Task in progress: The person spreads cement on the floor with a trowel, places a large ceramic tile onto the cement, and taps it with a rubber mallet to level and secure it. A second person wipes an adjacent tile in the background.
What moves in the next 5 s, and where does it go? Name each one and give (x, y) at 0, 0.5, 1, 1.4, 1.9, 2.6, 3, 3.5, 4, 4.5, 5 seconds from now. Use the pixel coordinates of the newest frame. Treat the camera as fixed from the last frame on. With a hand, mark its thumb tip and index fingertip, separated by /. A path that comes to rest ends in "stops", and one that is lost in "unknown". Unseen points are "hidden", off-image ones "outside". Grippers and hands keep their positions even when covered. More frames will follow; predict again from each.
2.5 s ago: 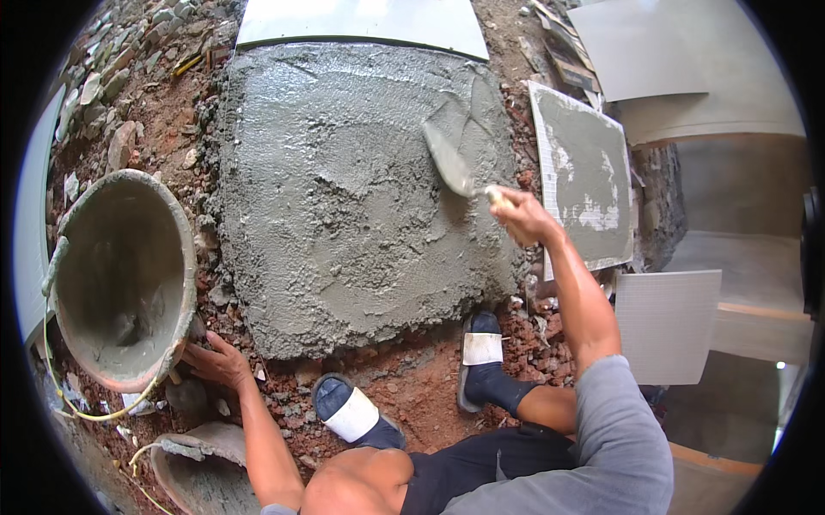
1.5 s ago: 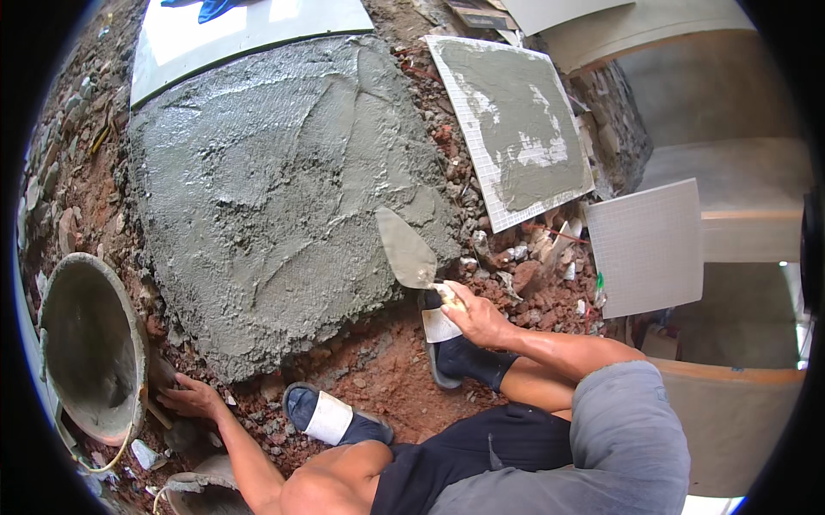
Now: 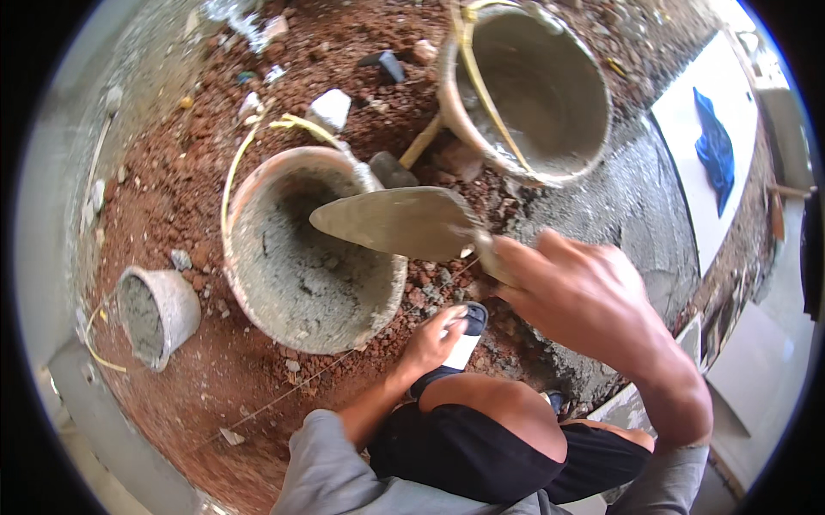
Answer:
cement trowel with wooden handle: (419, 225) (342, 279) (402, 316) (612, 379) (571, 434) (584, 410) (587, 392) (576, 415) (553, 438) (595, 409) (576, 295)
left hand: (459, 325)/(460, 310) (243, 339)/(248, 287) (192, 358)/(147, 277) (571, 303)/(573, 269) (521, 437)/(516, 428) (526, 451)/(531, 432) (523, 446)/(527, 424) (521, 442)/(515, 435) (522, 435)/(511, 424) (537, 382)/(530, 353) (470, 333)/(467, 321)
right hand: (527, 295)/(517, 250) (386, 296)/(386, 287) (447, 355)/(442, 334) (586, 430)/(592, 414) (543, 468)/(553, 460) (571, 438)/(571, 435) (581, 417)/(575, 421) (568, 438)/(555, 440) (549, 460)/(536, 462) (586, 440)/(577, 442) (611, 363)/(621, 340)

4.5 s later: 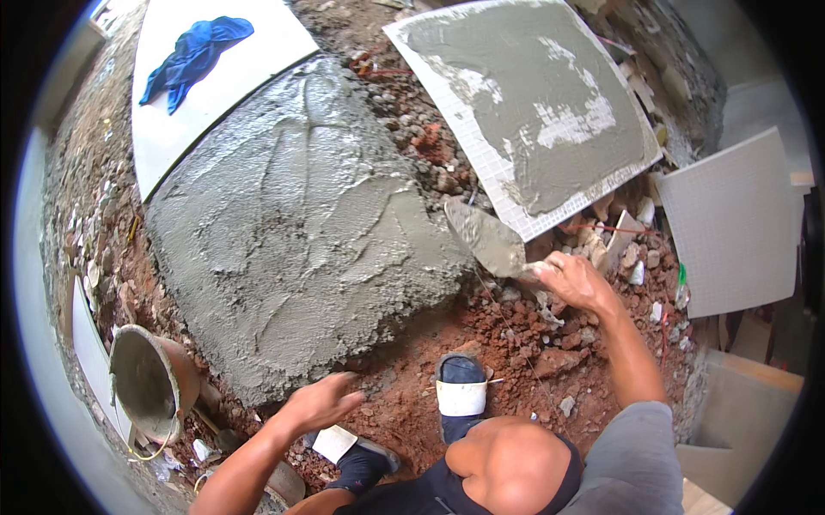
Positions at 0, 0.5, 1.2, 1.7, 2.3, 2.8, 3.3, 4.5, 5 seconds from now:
cement trowel with wooden handle: (495, 245) (213, 435) (287, 489) (226, 476) (516, 146) (465, 151) (448, 229) (475, 303) (431, 313)
left hand: (362, 398)/(349, 377) (301, 446)/(306, 432) outside (288, 477)/(295, 468) (500, 293)/(488, 294) (477, 316)/(497, 327) (479, 314)/(500, 328) (433, 389)/(426, 376) (309, 463)/(309, 454)
right hand: (541, 272)/(552, 272) (228, 442)/(211, 427) (285, 492)/(287, 486) (238, 462)/(243, 444) (545, 241)/(544, 216) (477, 221)/(488, 191) (494, 243)/(490, 240) (507, 345)/(510, 326) (450, 357)/(452, 341)

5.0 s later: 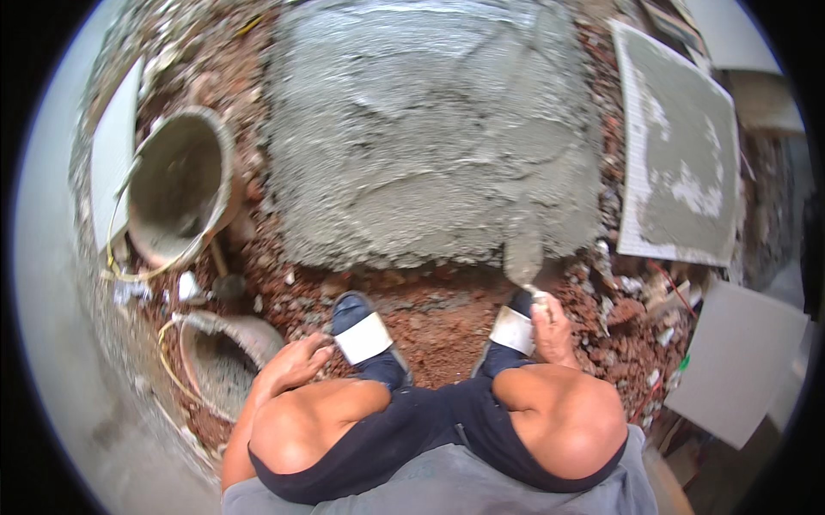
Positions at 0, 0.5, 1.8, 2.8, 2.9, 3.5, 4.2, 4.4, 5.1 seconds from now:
cement trowel with wooden handle: (525, 263) (366, 257) (374, 179) (191, 325) (214, 334) (214, 334) hidden hidden hidden
blue cloth: (445, 1) (445, 1) (445, 1) (445, 1) (445, 1) (445, 1) (445, 1) (445, 1) outside
left hand: (329, 353)/(327, 342) (313, 333)/(303, 327) (314, 329)/(313, 327) (300, 303)/(308, 305) (300, 297)/(309, 300) (322, 221)/(326, 224) (252, 56)/(232, 67) (254, 67)/(232, 77) (263, 74)/(238, 80)
right hand: (530, 310)/(534, 297) (418, 275)/(409, 255) (416, 206)/(434, 189) (214, 354)/(218, 342) (227, 343)/(233, 329) (585, 270)/(582, 279) (598, 105)/(603, 109) outside outside

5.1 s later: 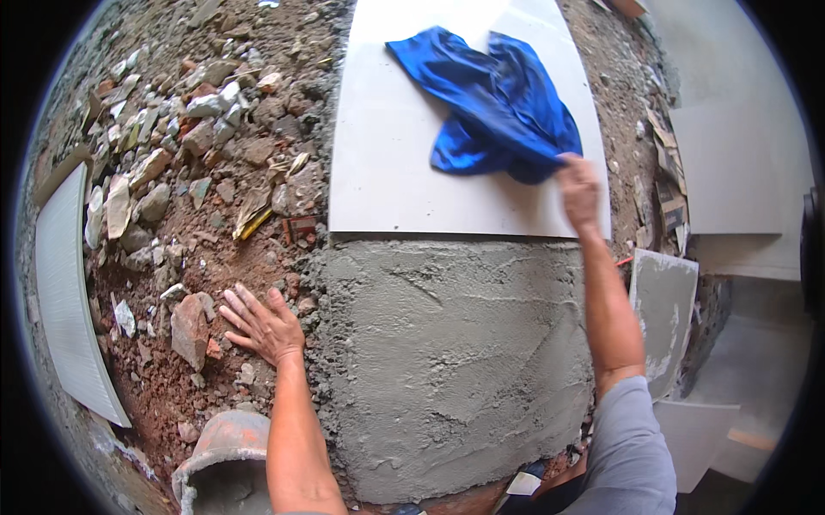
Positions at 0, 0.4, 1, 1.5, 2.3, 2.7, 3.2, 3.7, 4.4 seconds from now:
blue cloth: (492, 106) (471, 95) (388, 148) (485, 163) (618, 188) (624, 146) (522, 132) (463, 141) (482, 150)
left hand: (271, 290)/(234, 285) (273, 289)/(234, 284) (268, 284)/(230, 281) (257, 283)/(218, 278) (238, 282)/(201, 274) (248, 282)/(212, 277) (264, 282)/(225, 277) stops
right hand: (569, 156)/(566, 148) (402, 130)/(399, 124) (362, 230)/(362, 220) (490, 234)/(488, 223) (646, 195)/(646, 185) (711, 69)/(707, 71) (606, 65)/(594, 55) (356, 209)/(355, 203) (425, 220)/(434, 219)

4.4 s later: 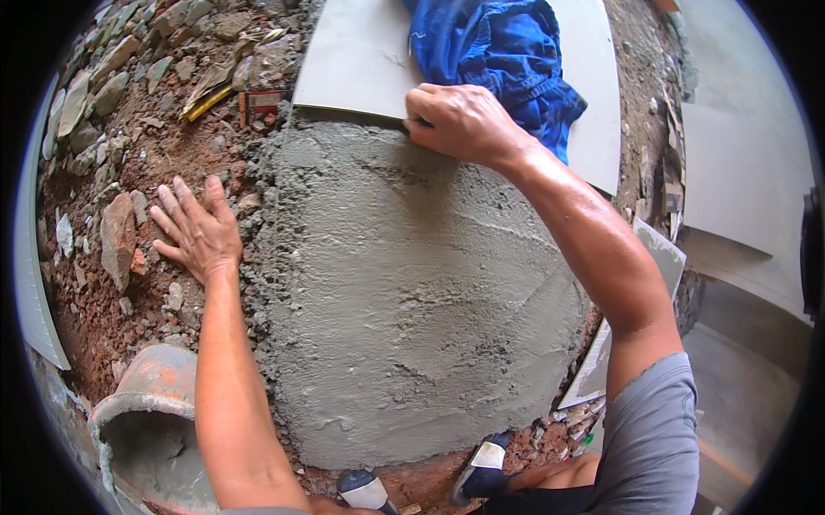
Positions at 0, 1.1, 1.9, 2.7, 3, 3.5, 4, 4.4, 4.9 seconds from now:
large ceramic tile with cement-coated back: (651, 277) (651, 277) (651, 277) (651, 277) (651, 277) (651, 277) (610, 313) (640, 326) (692, 395)
blue cloth: (496, 58) (541, 110) (562, 59) (571, 62) stops
left hand: (215, 182)/(172, 179) (189, 187)/(152, 179) unknown
right hand: (418, 114)/(429, 116) (604, 194)/(607, 186) (567, 112)/(573, 132) (557, 459)/(571, 434) (558, 438)/(553, 433) (618, 378)/(604, 374) (623, 384)/(607, 380) (651, 410)/(644, 401) (658, 459)/(659, 448)

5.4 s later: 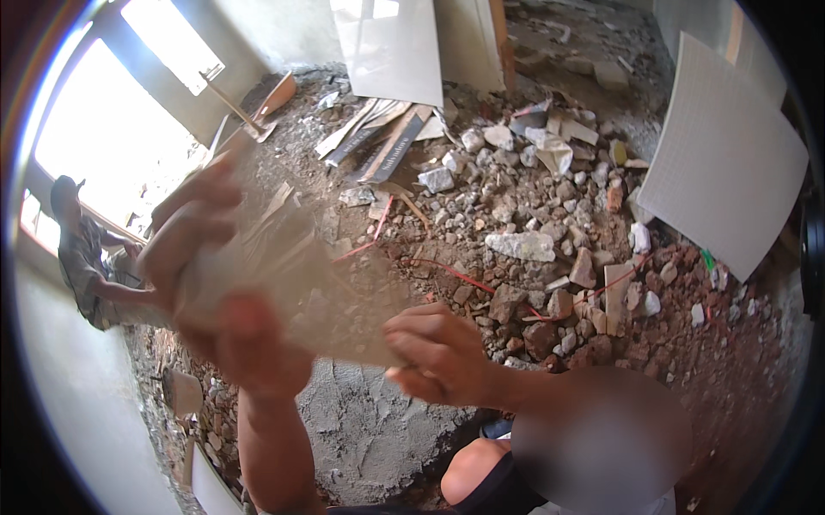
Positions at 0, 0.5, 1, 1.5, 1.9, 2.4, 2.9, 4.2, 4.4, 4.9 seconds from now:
large ceramic tile with cement-coated back: (290, 270) (268, 319) (263, 336) (280, 288) (312, 373) (365, 412) (357, 414) (344, 410) (349, 405) (355, 402)
left hand: (238, 291)/(217, 200) (153, 336)/(157, 227) unknown
right hand: (395, 368)/(398, 345) (424, 311)/(435, 323) (432, 316)/(434, 336) (505, 274)/(502, 293) (496, 302)/(497, 327) (505, 322)/(508, 333) (475, 321)/(490, 347) (431, 319)/(444, 347) (434, 323)/(455, 341) (435, 330)/(455, 339)

